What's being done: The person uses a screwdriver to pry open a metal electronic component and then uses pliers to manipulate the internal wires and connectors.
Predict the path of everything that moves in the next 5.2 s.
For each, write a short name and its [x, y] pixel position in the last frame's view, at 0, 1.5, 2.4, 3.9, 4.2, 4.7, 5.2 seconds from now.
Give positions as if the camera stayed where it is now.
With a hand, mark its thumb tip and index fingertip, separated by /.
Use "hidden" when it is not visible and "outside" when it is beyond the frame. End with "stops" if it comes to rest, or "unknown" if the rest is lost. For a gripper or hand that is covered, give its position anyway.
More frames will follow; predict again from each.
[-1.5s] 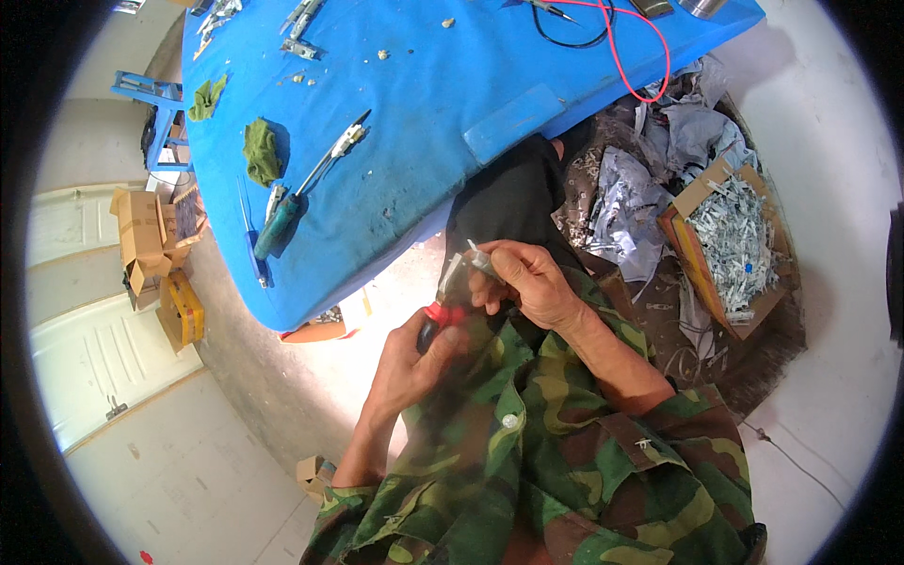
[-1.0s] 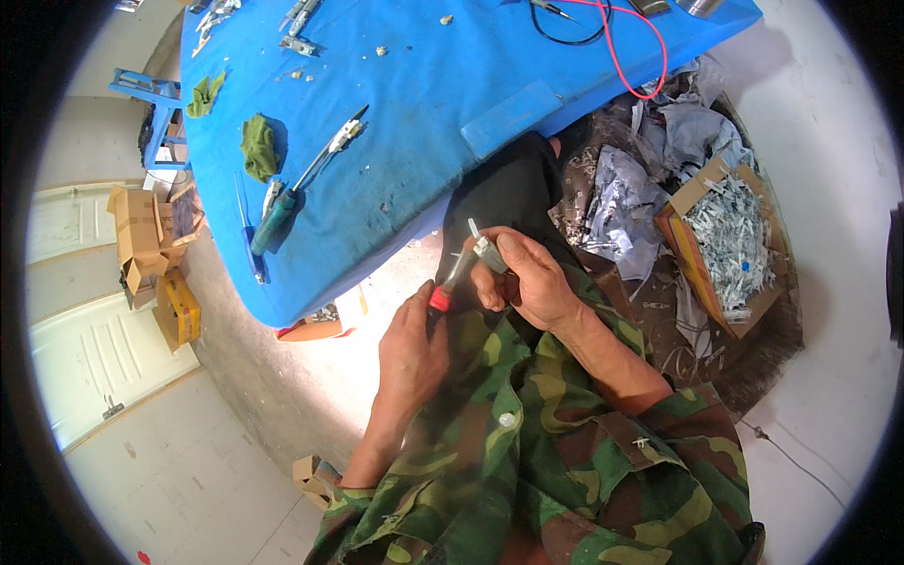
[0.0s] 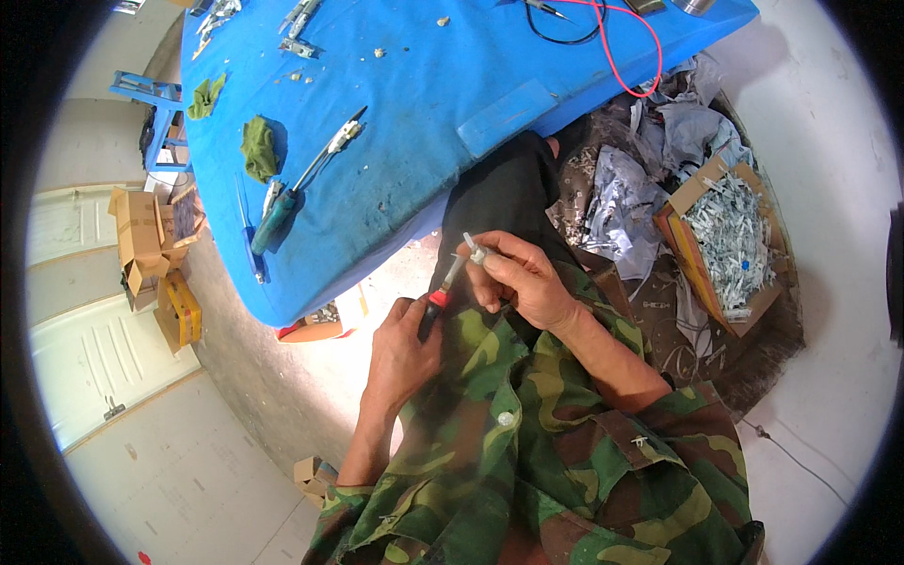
red and black pliers: [439, 298] [425, 320] [399, 323] [378, 300] [380, 298] [384, 292] [378, 313]
small metal electronic component: [480, 256] [440, 274] [423, 272] [426, 287] [428, 277] [430, 273] [427, 263]
left hand: [432, 326]/[430, 298] [447, 354]/[450, 340] [425, 361]/[433, 330] [392, 315]/[400, 304] [397, 312]/[399, 291] [423, 301]/[417, 272] [405, 341]/[395, 305]
right hand: [489, 257]/[461, 251] [419, 299]/[418, 276] [419, 292]/[407, 271] [415, 309]/[415, 278] [416, 295]/[416, 276] [418, 286]/[411, 269] [432, 269]/[412, 258]

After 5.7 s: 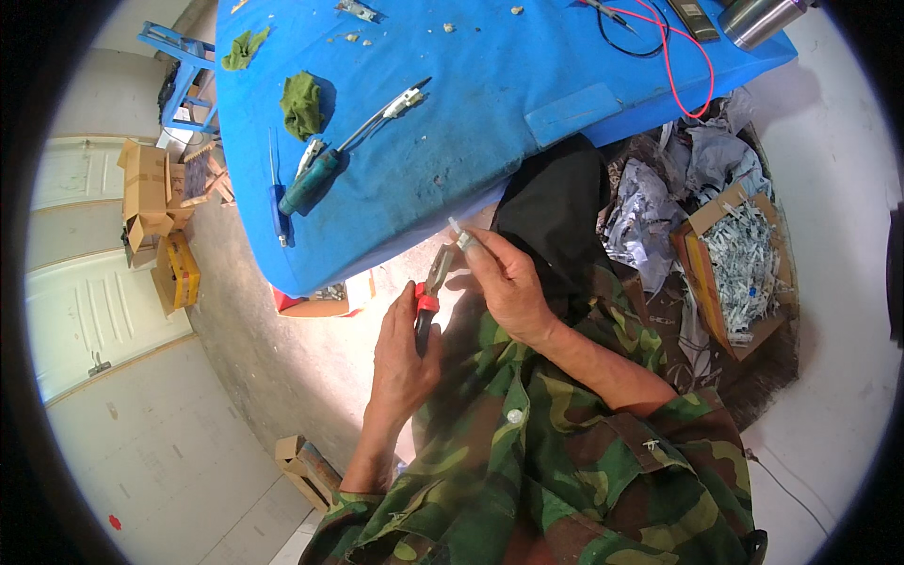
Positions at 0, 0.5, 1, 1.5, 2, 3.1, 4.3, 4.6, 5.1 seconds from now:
red and black pliers: [428, 299] [426, 299] [418, 302] [421, 305] [414, 299] [407, 297] [325, 268] [313, 233] [313, 236]
small metal electronic component: [466, 242] [457, 245] [452, 249] [462, 246] [456, 247] [456, 256] [456, 260] [458, 264] [454, 274]
left hand: [431, 328]/[410, 282] [424, 322]/[402, 284] [417, 325]/[405, 294] [426, 332]/[411, 295] [407, 324]/[390, 283] [402, 313]/[388, 295] [344, 288]/[311, 269] [331, 254]/[295, 233] [438, 270]/[434, 267]
right hand: [470, 248]/[451, 236] [461, 258]/[449, 242] [461, 262]/[445, 246] [468, 251]/[455, 237] [463, 254]/[454, 245] [455, 265]/[455, 264] [462, 266]/[449, 247] [463, 265]/[450, 250] [459, 278]/[453, 259]

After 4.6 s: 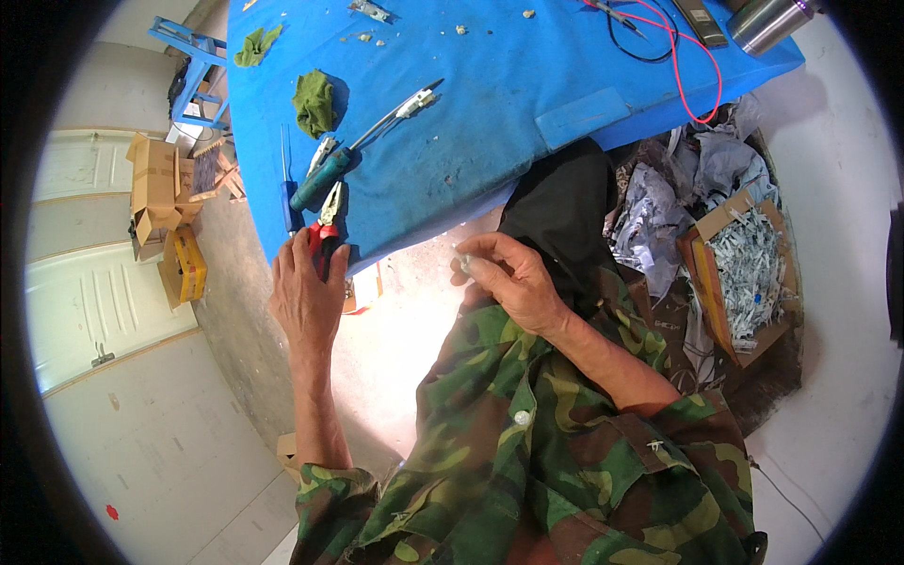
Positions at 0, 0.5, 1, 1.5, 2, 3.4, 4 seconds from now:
small metal electronic component: [466, 264] [462, 274] [465, 278] [465, 282] [465, 284] [485, 174] [486, 172]
long green-handled screwdriver: [353, 147] hidden hidden hidden hidden [338, 152] [339, 240]
left hand: [340, 251]/[305, 230] [446, 269]/[443, 266] [434, 275]/[429, 278] [435, 280]/[430, 287] [435, 283]/[430, 284] [314, 203]/[301, 176] [307, 304]/[303, 271]
right hand: [471, 265]/[458, 250] [467, 277]/[461, 259] [457, 289]/[459, 276] [457, 293]/[461, 279] [457, 293]/[456, 274] [491, 189]/[489, 160] [496, 185]/[502, 172]

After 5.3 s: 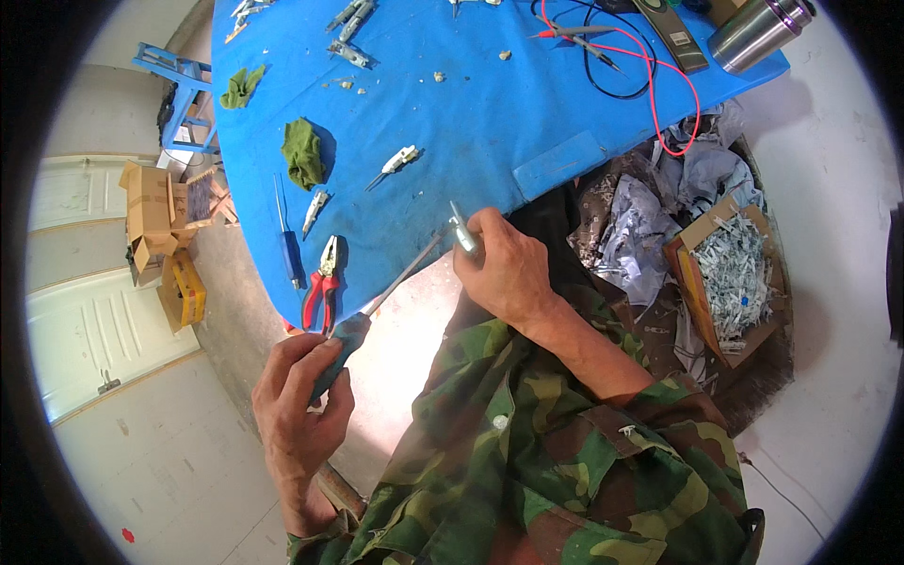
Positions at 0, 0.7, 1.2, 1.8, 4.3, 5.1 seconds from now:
small metal electronic component: [463, 234] [466, 228] [474, 218] [471, 223] [486, 233] [486, 226]
long green-handled screwdriver: [367, 314] [368, 300] [364, 278] [362, 267] [365, 314] [379, 306]
left hand: [332, 372]/[332, 345] [336, 352]/[344, 308] [330, 323]/[339, 284] [324, 309]/[337, 269] [341, 354]/[337, 322] [356, 347]/[351, 318]
right hand: [463, 245]/[476, 232] [465, 238]/[471, 221] [469, 226]/[481, 225] [469, 231]/[483, 230] [480, 241]/[492, 234] [496, 229]/[490, 253]

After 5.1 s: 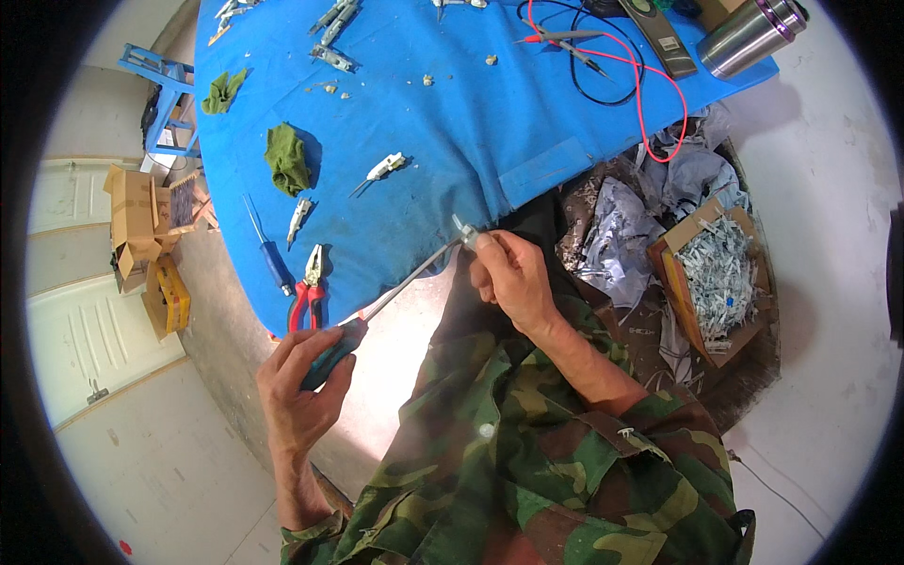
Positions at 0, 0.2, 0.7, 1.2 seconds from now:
long green-handled screwdriver: [364, 319] [371, 318] [383, 333] [391, 341]
left hand: [343, 361]/[336, 332] [346, 359]/[341, 332] [358, 369]/[357, 339] [377, 375]/[373, 352]
right hand: [480, 239]/[475, 262] [480, 239]/[476, 266] [467, 248]/[464, 260] [463, 246]/[471, 252]

